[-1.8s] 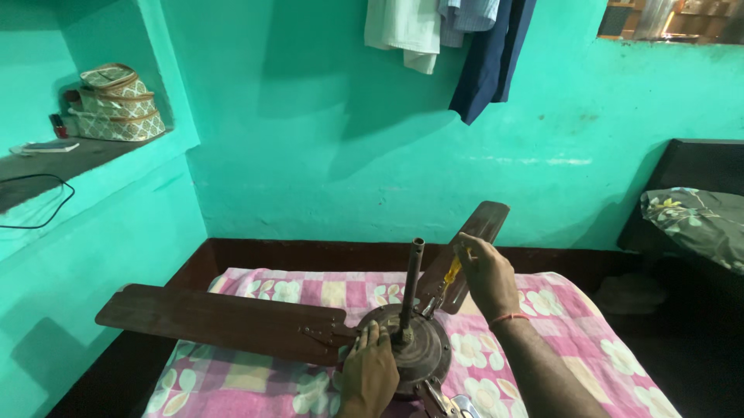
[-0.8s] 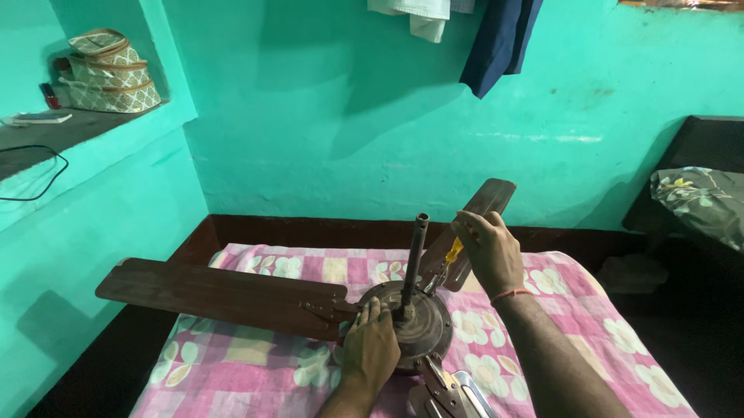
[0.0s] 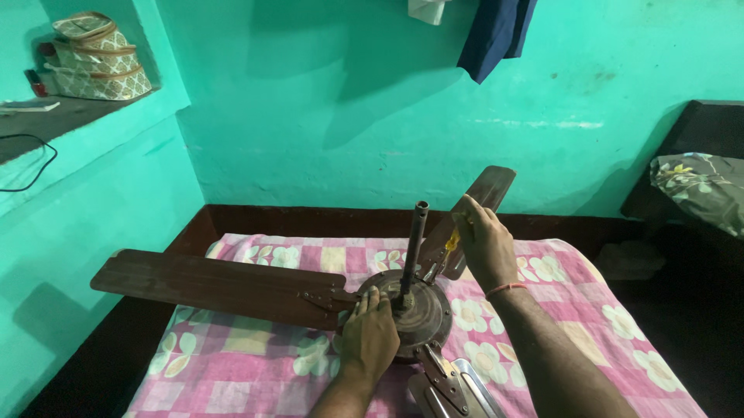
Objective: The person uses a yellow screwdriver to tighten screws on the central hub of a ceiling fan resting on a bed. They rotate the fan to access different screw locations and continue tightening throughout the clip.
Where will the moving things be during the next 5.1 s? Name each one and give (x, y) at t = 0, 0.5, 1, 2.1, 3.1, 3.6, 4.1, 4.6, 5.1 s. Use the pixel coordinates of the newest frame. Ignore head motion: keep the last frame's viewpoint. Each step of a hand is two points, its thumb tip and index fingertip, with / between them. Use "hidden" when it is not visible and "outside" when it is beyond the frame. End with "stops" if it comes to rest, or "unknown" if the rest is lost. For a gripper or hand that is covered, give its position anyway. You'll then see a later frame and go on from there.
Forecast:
yellow screwdriver: (450, 246) (451, 246) (448, 241) (446, 242) (434, 243) (430, 238) stops
right hand: (458, 215)/(465, 198) (453, 215)/(462, 206) (450, 213)/(457, 195) (458, 220)/(464, 195) (440, 225)/(442, 196) (440, 219)/(436, 189) (431, 215)/(440, 200) (436, 209)/(434, 184) (435, 216)/(444, 189)

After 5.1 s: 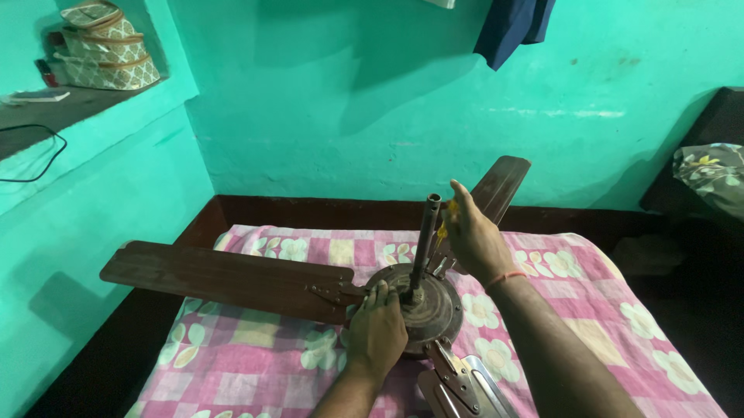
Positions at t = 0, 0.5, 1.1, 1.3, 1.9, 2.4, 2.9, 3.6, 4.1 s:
yellow screwdriver: (442, 233) (438, 243) (420, 229) (415, 218) (391, 224) stops
left hand: (396, 309)/(389, 291) (392, 253)/(391, 229) (409, 245)/(417, 196) (422, 232)/(420, 190) (397, 219)/(392, 184) (398, 222)/(394, 189) (402, 209)/(390, 193) (397, 209)/(396, 184) (394, 210)/(385, 186)
right hand: (446, 212)/(455, 184) (440, 218)/(453, 204) (430, 216)/(424, 209) (429, 221)/(416, 213) (454, 303)/(453, 285) stops

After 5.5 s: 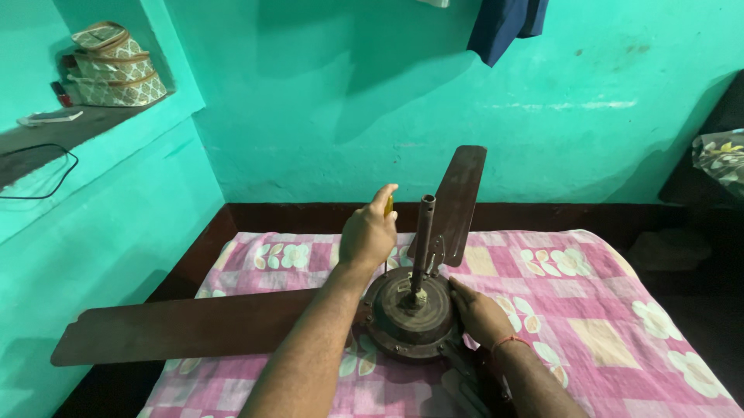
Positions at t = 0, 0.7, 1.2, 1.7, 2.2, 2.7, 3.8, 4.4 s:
yellow screwdriver: (387, 230) (387, 232) (387, 235) (381, 234) (383, 233) (384, 232) (362, 260) (367, 265)
left hand: (396, 215)/(391, 186) (400, 218)/(390, 184) (399, 223)/(392, 194) (390, 224)/(382, 190) (391, 220)/(383, 189) (393, 223)/(383, 191) (368, 251)/(361, 213) (377, 249)/(375, 215)
right hand: (455, 296)/(452, 280) (454, 294)/(459, 291) (454, 292)/(459, 278) (433, 314)/(435, 288) (435, 312)/(435, 285) (437, 312)/(437, 285) (443, 310)/(448, 287) (444, 311)/(452, 287)

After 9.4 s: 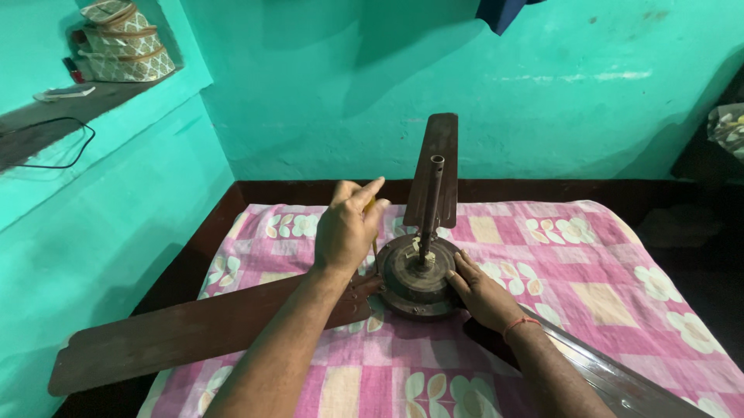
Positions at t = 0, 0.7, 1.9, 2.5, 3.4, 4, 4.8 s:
yellow screwdriver: (373, 229) (375, 230) (372, 237) (374, 237) (384, 240) stops
left hand: (384, 207)/(378, 183) (380, 200)/(381, 171) (383, 233)/(372, 196) (387, 235)/(378, 196) (398, 231)/(395, 193) (395, 238)/(389, 202) (395, 233)/(393, 194)

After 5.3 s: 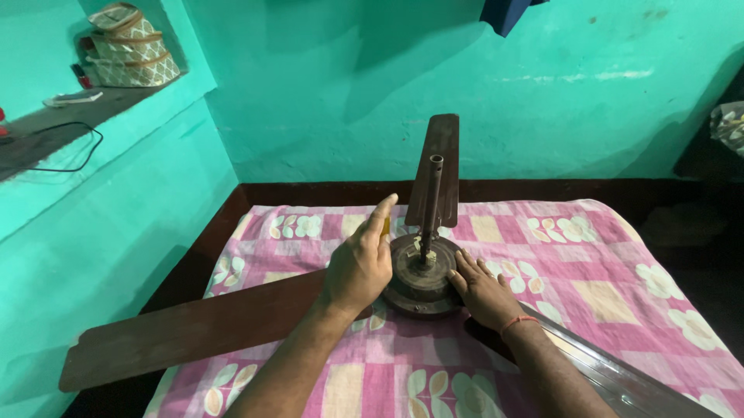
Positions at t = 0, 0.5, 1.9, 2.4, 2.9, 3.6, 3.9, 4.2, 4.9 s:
yellow screwdriver: (386, 239) (398, 252) (414, 256) (408, 259) (393, 274) (374, 262) (366, 263) (363, 261) (355, 258)
left hand: (391, 235)/(391, 190) (403, 245)/(393, 204) (425, 253)/(423, 216) (415, 255)/(413, 221) (399, 270)/(387, 235) (367, 257)/(353, 226) (359, 257)/(344, 228) (355, 255)/(340, 227) (349, 258)/(329, 231)
right hand: (451, 276)/(457, 253) (452, 276)/(457, 257) (451, 276)/(457, 254) (419, 261)/(434, 247) (423, 264)/(433, 247) (423, 263)/(426, 250) (430, 261)/(424, 250) (427, 263)/(426, 253) (415, 270)/(433, 249)

